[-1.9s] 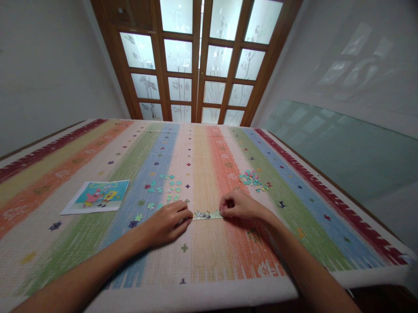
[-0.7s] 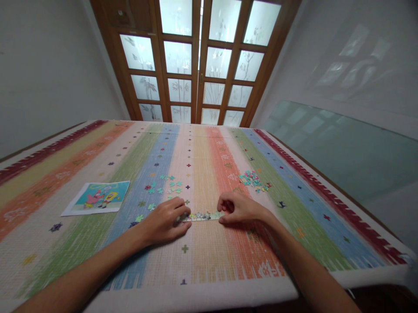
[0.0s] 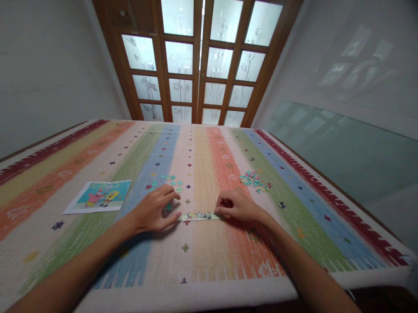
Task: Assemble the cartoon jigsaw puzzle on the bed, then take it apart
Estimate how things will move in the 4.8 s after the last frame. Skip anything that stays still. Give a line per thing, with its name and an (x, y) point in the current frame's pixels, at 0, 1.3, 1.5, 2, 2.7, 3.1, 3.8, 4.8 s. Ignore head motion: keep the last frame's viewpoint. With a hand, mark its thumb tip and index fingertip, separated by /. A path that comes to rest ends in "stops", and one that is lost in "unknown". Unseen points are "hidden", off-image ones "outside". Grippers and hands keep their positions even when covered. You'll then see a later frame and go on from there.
teal jigsaw piece: hidden (169, 206) (168, 207) (178, 210) (210, 206) (220, 208) stops
left hand: (179, 212)/(179, 204) (166, 206)/(164, 205) (168, 210)/(168, 208) (176, 208)/(174, 211) (191, 218)/(194, 219) (191, 221)/(195, 226) stops
right hand: (216, 212)/(220, 212) (216, 208)/(220, 212) (216, 208)/(220, 212) (211, 207)/(213, 211) (210, 207)/(205, 206) (225, 210)/(219, 209) (223, 209)/(220, 209) (225, 212)/(221, 211)

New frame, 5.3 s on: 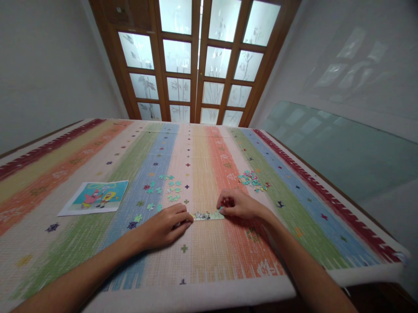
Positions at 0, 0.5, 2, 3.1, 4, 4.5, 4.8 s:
teal jigsaw piece: (170, 177) (170, 177) (170, 177) (169, 178) (180, 211) stops
left hand: (190, 223)/(194, 227) (175, 201)/(180, 201) (153, 196)/(159, 193) (166, 182)/(172, 177) (179, 209)/(180, 211) stops

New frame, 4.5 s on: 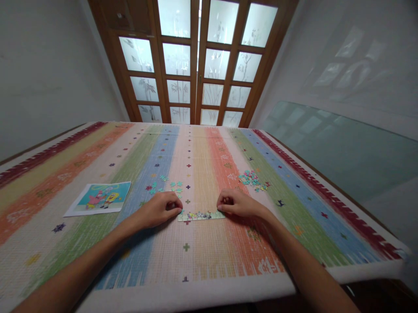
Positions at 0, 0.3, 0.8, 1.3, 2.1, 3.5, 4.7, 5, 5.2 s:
left hand: (180, 210)/(181, 213) (181, 208)/(181, 213) (181, 210)/(179, 213) (178, 205)/(177, 207) (149, 180)/(152, 180) (150, 183)/(155, 184) (159, 178)/(163, 176) stops
right hand: (220, 209)/(221, 210) (220, 208)/(220, 210) (224, 208)/(224, 209) (222, 206)/(223, 207) (219, 192)/(229, 201) stops

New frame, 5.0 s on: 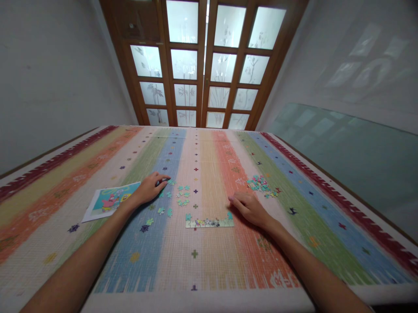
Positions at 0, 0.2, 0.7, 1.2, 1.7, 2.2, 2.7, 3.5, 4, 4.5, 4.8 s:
teal jigsaw piece: hidden hidden hidden (167, 184) (192, 196) (207, 215) (222, 200) (229, 200) (217, 203) stops
teal jigsaw piece: (162, 195) (162, 195) (162, 195) (162, 195) (162, 195) (162, 195) (162, 195) (161, 195) (195, 203) (213, 217) (222, 209)
left hand: (167, 182)/(170, 180) (168, 183)/(170, 181) (167, 184)/(165, 185) (167, 185)/(167, 184) (190, 196)/(188, 195) (207, 216)/(203, 216) (161, 191)/(163, 190) (159, 198)/(157, 197) (191, 202)/(192, 203) (210, 218)/(210, 219) (212, 226)/(219, 224)
right hand: (229, 198)/(239, 210) (229, 198)/(239, 210) (229, 198)/(240, 211) (228, 198)/(239, 210) (220, 207)/(219, 209) (209, 220)/(210, 219) (224, 201)/(220, 197) (230, 198)/(229, 199) (222, 204)/(215, 202) (214, 218)/(212, 217) (222, 209)/(220, 210)

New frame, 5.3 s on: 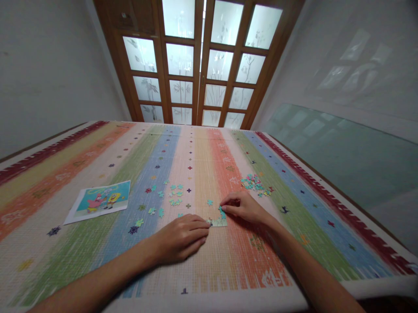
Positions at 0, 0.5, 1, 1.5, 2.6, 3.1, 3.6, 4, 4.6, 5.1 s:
teal jigsaw piece: (153, 188) (153, 188) (153, 188) (153, 188) (179, 208) (179, 211) stops
left hand: (206, 240)/(215, 238) (204, 239)/(214, 238) (194, 216)/(202, 216) (148, 189)/(154, 185) (177, 206)/(182, 206) (180, 209)/(184, 212) (178, 202)/(187, 202) (174, 200)/(182, 195) (172, 200)/(180, 197) (184, 227)/(183, 213)
right hand: (222, 209)/(220, 209) (223, 207)/(221, 208) (223, 209)/(222, 209) (223, 209)/(222, 209) (223, 210)/(222, 209) (223, 210)/(223, 209) (223, 210)/(223, 210) (223, 210)/(223, 210) (217, 207)/(212, 209) (209, 215)/(200, 211)

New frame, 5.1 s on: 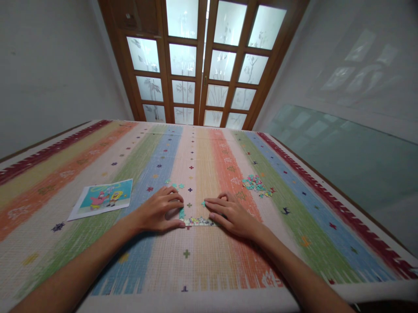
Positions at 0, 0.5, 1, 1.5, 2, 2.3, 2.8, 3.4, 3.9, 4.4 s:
teal jigsaw piece: (204, 203) (198, 203) (190, 204) (182, 206) stops
left hand: (185, 226)/(184, 212) (189, 227)/(188, 212) (193, 233)/(201, 210) (177, 197)/(183, 195) (179, 198)/(182, 198) (181, 199)/(181, 201) (181, 202)/(183, 202) (181, 202)/(183, 202) (181, 202)/(184, 202) (180, 214)/(181, 203)
right hand: (210, 215)/(201, 210) (207, 222)/(199, 212) (216, 207)/(211, 202) (219, 204)/(215, 204) (224, 204)/(221, 205) (223, 205)/(221, 206) (223, 206)/(223, 207) (224, 205)/(223, 207) (223, 205)/(223, 207) (227, 216)/(226, 206)

